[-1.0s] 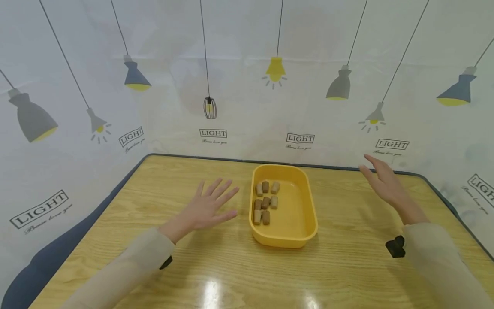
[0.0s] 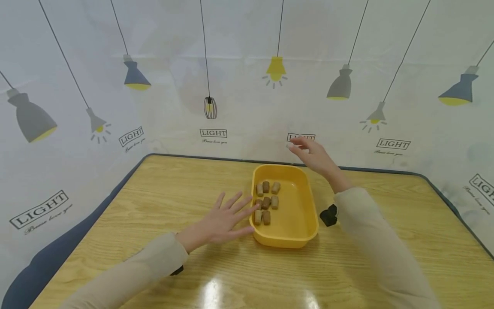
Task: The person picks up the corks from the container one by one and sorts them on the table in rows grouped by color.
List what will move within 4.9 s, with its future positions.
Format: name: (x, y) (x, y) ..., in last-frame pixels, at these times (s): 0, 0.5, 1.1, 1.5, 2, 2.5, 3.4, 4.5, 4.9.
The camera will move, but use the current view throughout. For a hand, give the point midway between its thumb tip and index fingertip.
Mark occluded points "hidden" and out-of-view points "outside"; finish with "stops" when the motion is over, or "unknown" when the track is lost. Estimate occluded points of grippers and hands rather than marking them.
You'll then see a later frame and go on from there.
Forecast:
light tan cork: (276, 187) (276, 187) (276, 187) (276, 187) (276, 188) (275, 187) (284, 173) (319, 185) (321, 194)
right hand: (289, 145) (270, 152) (273, 172) (276, 181) (274, 185) (272, 185) (281, 171) (315, 181) (317, 189)

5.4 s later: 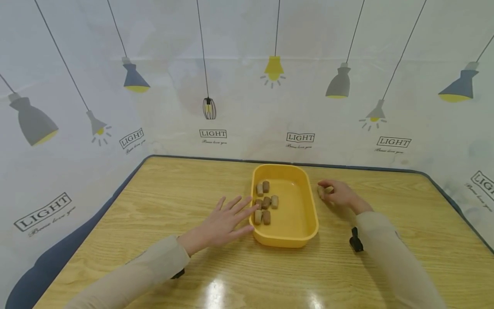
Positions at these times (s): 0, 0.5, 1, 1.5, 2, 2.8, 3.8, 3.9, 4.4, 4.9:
light tan cork: (275, 202) (275, 202) (275, 202) (275, 202) (275, 202) (275, 202) (274, 200) (275, 200) (275, 186) (282, 177)
right hand: (318, 188) (318, 187) (319, 174) (290, 162) (269, 166) (270, 189) (272, 198) (272, 197) (274, 185) (280, 177)

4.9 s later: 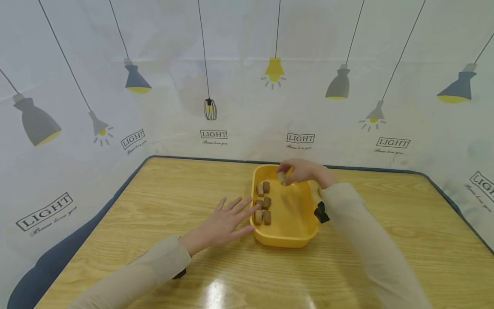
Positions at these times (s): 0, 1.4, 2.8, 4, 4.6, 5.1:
light tan cork: (283, 178) (336, 193) stops
right hand: (280, 177) (331, 191) (332, 188) (289, 161) (268, 172) (263, 181)

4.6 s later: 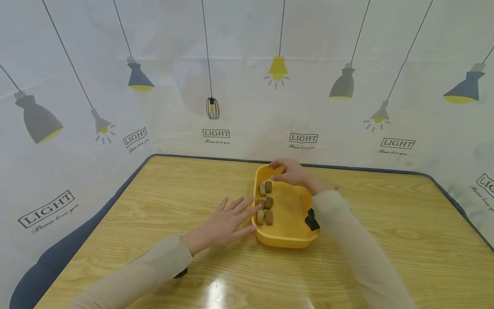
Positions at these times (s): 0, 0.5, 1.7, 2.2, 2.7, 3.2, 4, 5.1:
light tan cork: (262, 188) (262, 188) (264, 188) (267, 180) (275, 169) (294, 173) (338, 183) (356, 193)
right hand: (270, 172) (266, 181) (264, 188) (268, 179) (275, 170) (293, 173) (333, 182) (351, 190)

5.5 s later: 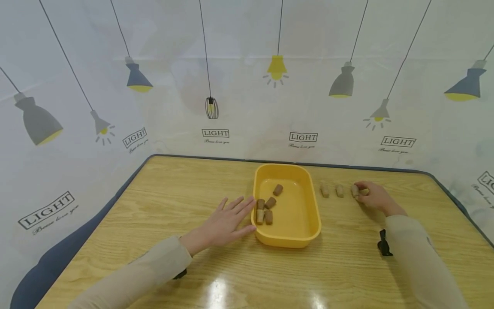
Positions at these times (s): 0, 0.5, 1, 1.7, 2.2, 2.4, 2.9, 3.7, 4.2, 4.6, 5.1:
light tan cork: (260, 216) (260, 216) (260, 216) (260, 216) (260, 216) (260, 216) (261, 217) (261, 215) (262, 213) (267, 199) (294, 184)
right hand: (350, 189) (343, 180) (297, 180) (268, 191) (263, 207) (262, 209) (260, 212) (261, 212) (262, 210) (269, 195) (294, 184)

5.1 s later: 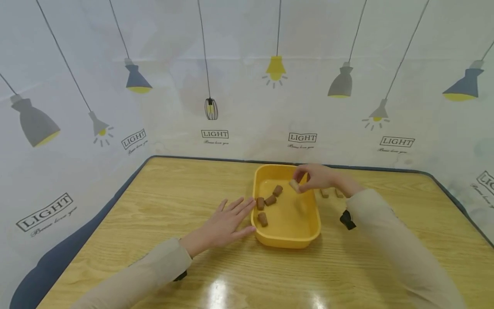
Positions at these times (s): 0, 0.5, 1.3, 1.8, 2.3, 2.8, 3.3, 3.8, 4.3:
light tan cork: (294, 185) (339, 181) (374, 192) stops
right hand: (294, 184) (335, 181) (368, 189) (369, 191) (370, 191) (356, 171) (311, 156) (279, 160) (273, 175)

